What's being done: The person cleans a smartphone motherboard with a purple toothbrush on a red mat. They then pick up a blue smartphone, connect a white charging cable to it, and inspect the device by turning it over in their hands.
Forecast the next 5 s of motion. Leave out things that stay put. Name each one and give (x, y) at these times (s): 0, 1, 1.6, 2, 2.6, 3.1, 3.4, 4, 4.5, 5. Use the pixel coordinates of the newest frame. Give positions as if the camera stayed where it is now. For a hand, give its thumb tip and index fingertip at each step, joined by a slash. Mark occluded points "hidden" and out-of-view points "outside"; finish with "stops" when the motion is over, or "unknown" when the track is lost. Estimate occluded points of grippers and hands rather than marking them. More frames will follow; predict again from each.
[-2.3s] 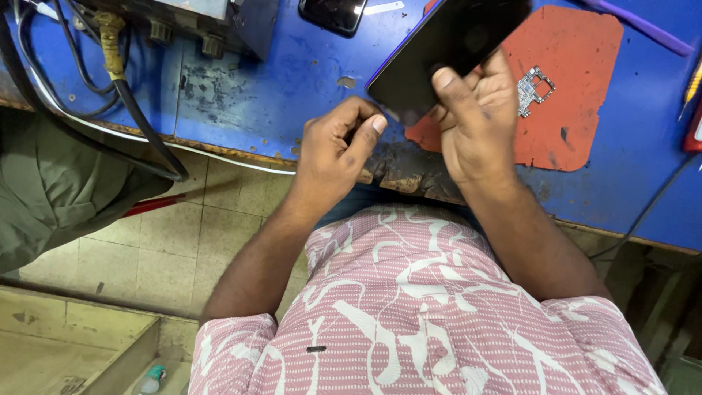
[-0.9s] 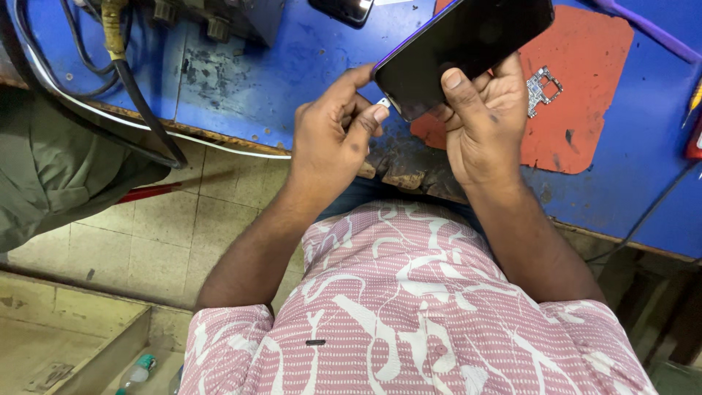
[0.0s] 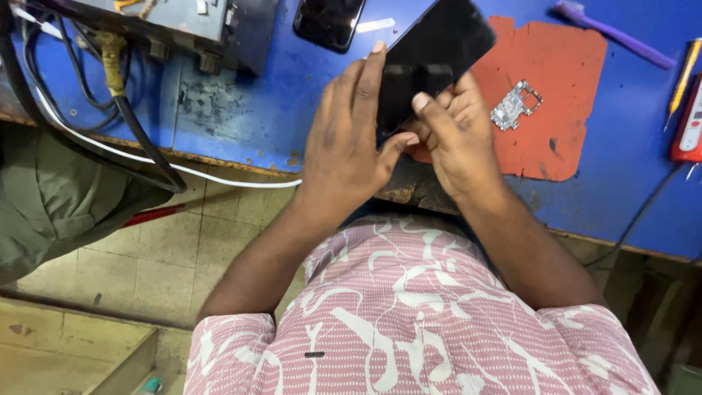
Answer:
blue smartphone: (428, 66) (388, 64) (373, 61) stops
white charging cable: (181, 169) (198, 177) stops
smartphone motherboard: (514, 105) (485, 99) (507, 85) (498, 77) stops
left hand: (414, 136)/(374, 43) (380, 110)/(346, 30) (371, 140)/(386, 121) (359, 127)/(374, 110) (363, 131)/(377, 114) (364, 127)/(379, 114) (385, 147)/(396, 133) (398, 168)/(413, 150) (399, 169)/(411, 151) (401, 164)/(411, 149)
right hand: (420, 97)/(429, 62) (482, 124)/(488, 76) (533, 66)/(528, 59) (531, 59)/(534, 49) (486, 96)/(502, 54) (481, 105)/(501, 59) (483, 104)/(502, 57) (482, 105)/(501, 58) (480, 108)/(496, 58) (480, 108)/(494, 55)

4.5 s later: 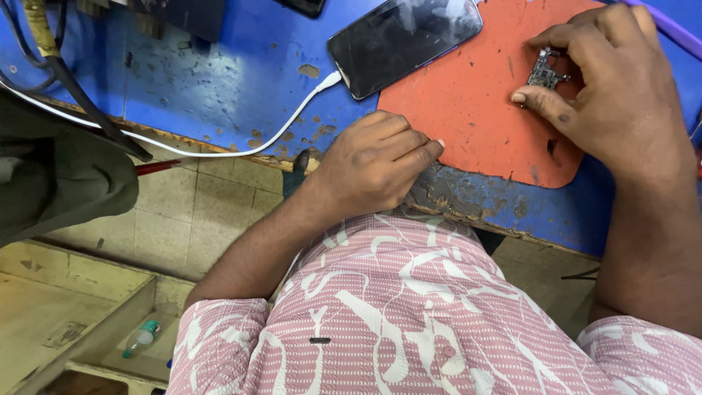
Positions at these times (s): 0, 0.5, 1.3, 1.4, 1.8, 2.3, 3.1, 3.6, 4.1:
smartphone motherboard: (545, 72) (545, 71) (541, 80) (544, 81) (541, 78) (544, 76) (595, 52) hidden hidden
right hand: (516, 104)/(545, 49) (516, 105)/(544, 46) (602, 51)/(576, 41) (603, 49)/(581, 38) (532, 112)/(549, 39) (525, 112)/(562, 37) (589, 81)/(634, 45) (571, 70)/(582, 55) (550, 82)/(547, 75)

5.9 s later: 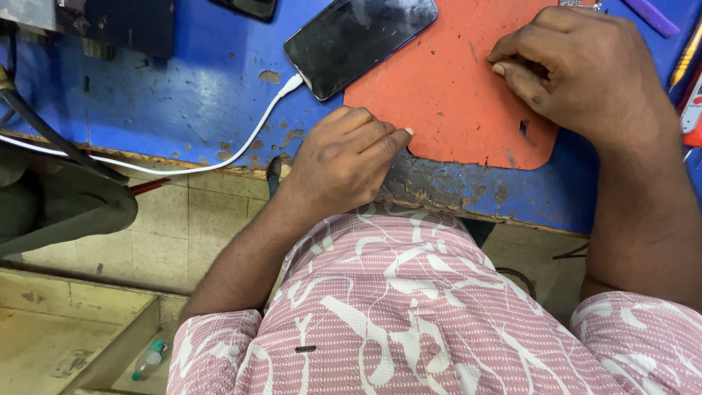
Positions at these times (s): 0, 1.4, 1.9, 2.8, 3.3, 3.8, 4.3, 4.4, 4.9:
left hand: (391, 152)/(407, 132) (391, 151)/(405, 131) (390, 151)/(414, 129) (392, 154)/(415, 136) (392, 151)/(415, 134) (393, 151)/(418, 134) (394, 154)/(418, 137) (394, 153)/(417, 137) (381, 123)/(396, 101)

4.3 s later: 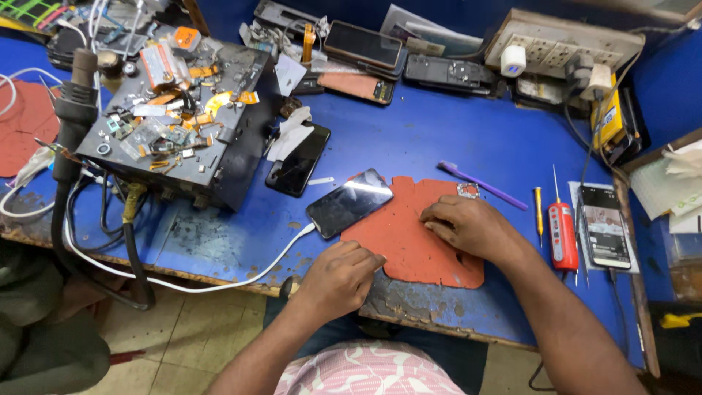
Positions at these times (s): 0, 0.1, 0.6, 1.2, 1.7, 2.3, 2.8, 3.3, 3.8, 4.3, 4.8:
blue smartphone: (350, 203) (350, 203) (350, 203) (338, 204) (371, 217) (388, 223) (393, 225) (404, 206) (408, 215) (393, 183) (393, 191)
white charging cable: (184, 290) (184, 290) (184, 290) (184, 290) (202, 271) (204, 259) (210, 260) (215, 267) (225, 256) stops
left hand: (368, 274)/(382, 260) (368, 273)/(381, 261) (359, 251)/(367, 237) (337, 226)/(322, 186) (349, 234)/(345, 220) (337, 237)/(336, 227) (337, 239)/(335, 230) (319, 232)/(318, 227) (396, 225)/(393, 192) (382, 191)/(375, 160) (383, 197)/(376, 170)
right hand: (430, 228)/(424, 218) (429, 228)/(424, 218) (428, 227)/(422, 218) (419, 228)/(415, 219) (400, 227)/(398, 193) (405, 227)/(408, 217) (401, 231)/(405, 219) (414, 213)/(424, 199) (411, 210)/(428, 186) (415, 198)/(429, 183) (412, 202)/(421, 185)

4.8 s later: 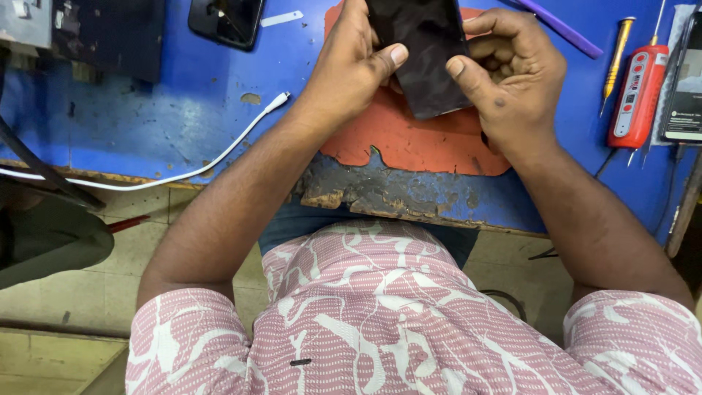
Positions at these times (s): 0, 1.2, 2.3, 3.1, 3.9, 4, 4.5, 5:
blue smartphone: (422, 42) (422, 57) (431, 59) (433, 55) (448, 57) (449, 58) (442, 60) (437, 52)
left hand: (402, 51)/outside (409, 71)/(405, 13) (406, 55)/(411, 35) (398, 48)/(394, 56) (419, 62)/(398, 29) (422, 66)/(401, 28) (424, 74)/(404, 22) (433, 89)/(404, 20)
right hand: (454, 64)/(475, 31) (448, 65)/(467, 36) (455, 59)/(494, 2) (433, 88)/(444, 42) (478, 99)/(428, 49) (477, 101)/(431, 43) (476, 101)/(426, 64) (454, 110)/(440, 31)

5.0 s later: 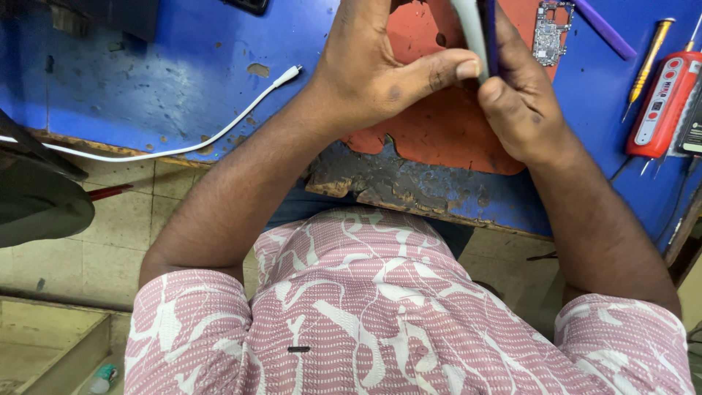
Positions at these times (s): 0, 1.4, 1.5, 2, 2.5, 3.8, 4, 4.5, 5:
blue smartphone: (478, 27) (519, 39) (521, 39) (528, 31) (531, 19) (540, 18) (535, 27) (464, 26) (467, 34)
left hand: (470, 68)/outside (451, 50)/(430, 12) (445, 47)/(425, 10) (434, 48)/(423, 20) (405, 55)/outside (427, 73)/outside (442, 85)/outside (467, 105)/outside (467, 94)/outside
right hand: (489, 94)/(479, 5) (602, 46)/(572, 14) (604, 53)/(586, 9) (604, 78)/(608, 24) (611, 85)/(619, 28) (607, 102)/(638, 2) (560, 111)/outside (453, 104)/(507, 19) (444, 89)/(489, 15)

